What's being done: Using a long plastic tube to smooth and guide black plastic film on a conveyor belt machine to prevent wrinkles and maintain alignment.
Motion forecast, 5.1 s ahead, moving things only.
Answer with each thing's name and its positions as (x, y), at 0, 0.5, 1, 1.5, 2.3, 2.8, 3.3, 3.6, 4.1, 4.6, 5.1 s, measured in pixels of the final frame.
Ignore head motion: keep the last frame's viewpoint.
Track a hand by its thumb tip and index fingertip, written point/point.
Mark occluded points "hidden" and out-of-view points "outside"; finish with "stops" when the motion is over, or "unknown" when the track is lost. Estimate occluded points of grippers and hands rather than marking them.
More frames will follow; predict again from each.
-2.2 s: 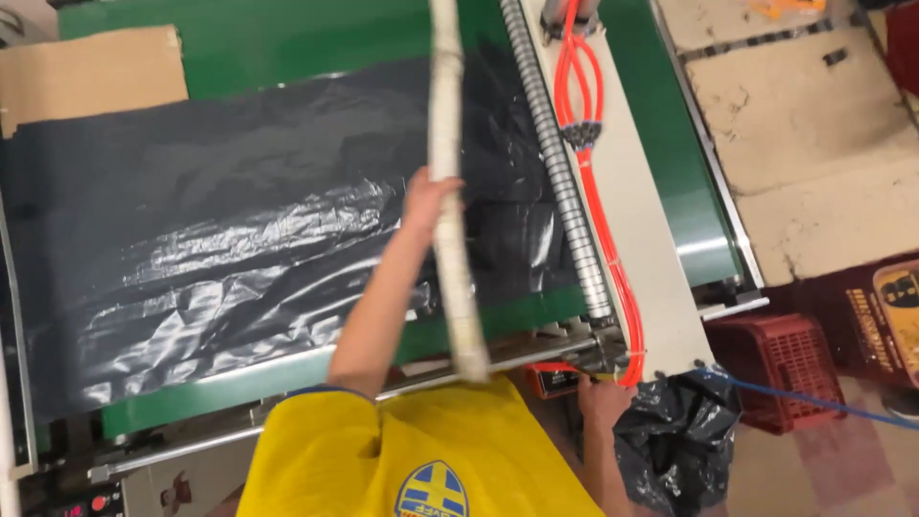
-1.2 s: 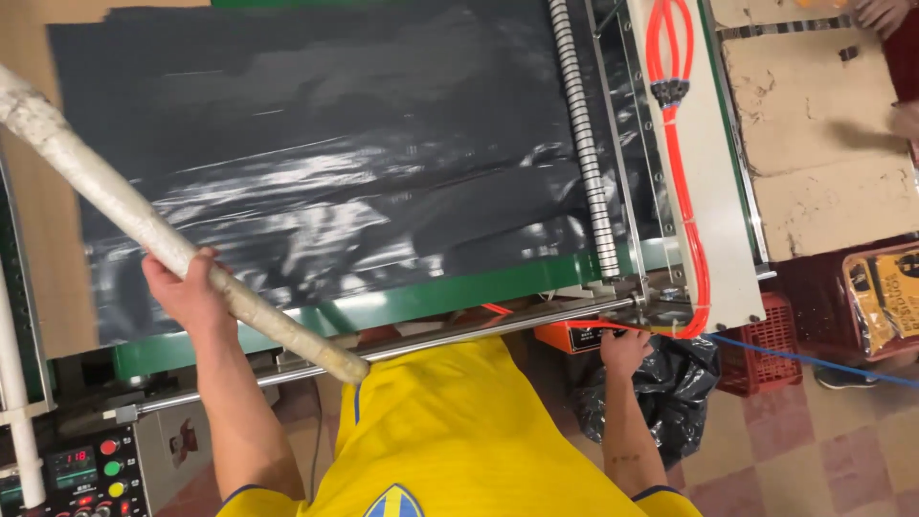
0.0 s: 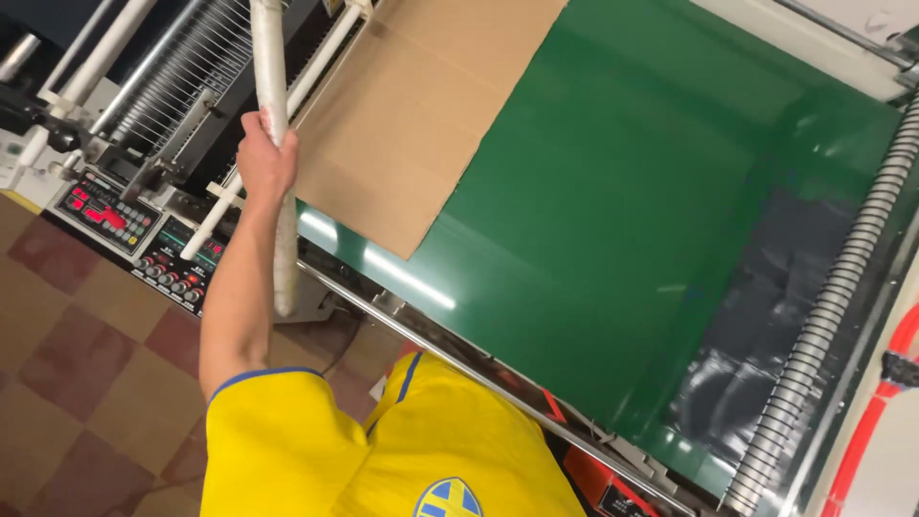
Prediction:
long white plastic tube: (270, 65) (417, 56) (734, 265) (454, 67) (259, 44) (255, 22) (589, 161) (734, 258) (487, 101) (289, 44) (668, 228)
black plastic film sheet: hidden (428, 113) (525, 191) (508, 184) (522, 181) (538, 193) (689, 312) hidden hidden hidden hidden
black plastic film sheet: hidden hidden hidden hidden hidden hidden (489, 138) (517, 161) (565, 196) (565, 196) hidden
black plastic film sheet: hidden hidden hidden hidden hidden hidden hidden hidden hidden (382, 107) (480, 155)
left hand: (294, 132)/(267, 120) (408, 148)/(388, 142) (699, 307)/(681, 296) (447, 190)/(437, 178) (279, 181)/(267, 168) (268, 144)/(251, 131) (566, 207)/(552, 196) (714, 296)/(696, 287) (468, 178)/(456, 168) (295, 131)/(275, 118) (653, 260)/(645, 249)

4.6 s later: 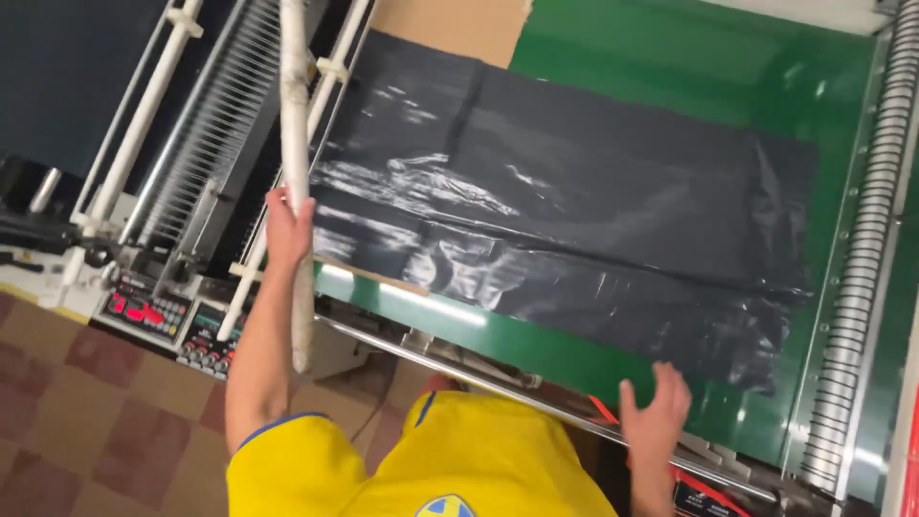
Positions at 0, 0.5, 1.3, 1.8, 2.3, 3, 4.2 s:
long white plastic tube: (294, 122) (688, 209) (463, 126) (432, 136) (795, 294) (610, 118) (803, 239)
black plastic film sheet: (388, 158) (487, 180) (547, 221) (547, 221) hidden hidden hidden
black plastic film sheet: hidden hidden hidden (417, 172) (520, 203) (533, 213) hidden
left hand: (314, 198)/(293, 191) (680, 244)/(669, 234) (462, 272)/(463, 257) (383, 291)/(380, 285) (556, 341)/(570, 317) (450, 321)/(452, 304) (551, 286)/(557, 253)
right hand: (627, 386)/(657, 366) (653, 447)/(666, 433) (478, 254)/(481, 235) (434, 222)/(435, 217) (742, 339)/(750, 341) (546, 229)/(554, 216) (744, 303)/(757, 314)

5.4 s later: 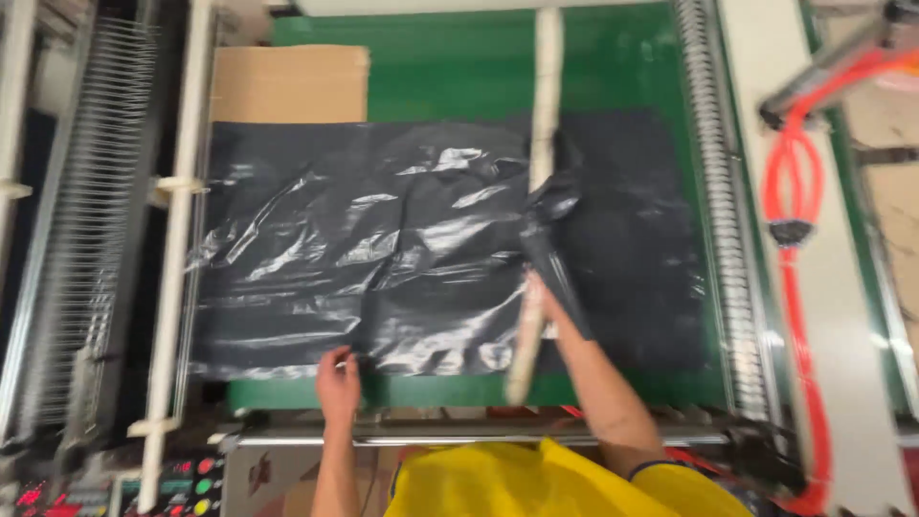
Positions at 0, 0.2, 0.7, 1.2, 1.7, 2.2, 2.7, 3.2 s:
long white plastic tube: (541, 180) (673, 186) (575, 147) (270, 200) (547, 209) (623, 188) (266, 190) (342, 183)
black plastic film sheet: (381, 244) (420, 248) (429, 257) (429, 257) (429, 257) hidden hidden hidden
black plastic film sheet: hidden hidden hidden (205, 279) (401, 250) (423, 253) (434, 255) (434, 255)
left hand: (353, 355)/(351, 347) (453, 335)/(455, 325) (471, 354)/(478, 332) (306, 380)/(301, 370) (377, 367)/(379, 361) (492, 375)/(497, 349) (334, 275)/(315, 271) (386, 261)/(364, 258)
right hand: (529, 274)/(529, 260) (650, 265)/(661, 264) (557, 281)/(574, 274) (300, 298)/(307, 284) (542, 275)/(544, 272) (617, 266)/(626, 258) (482, 344)/(483, 319) (594, 384)/(591, 369)

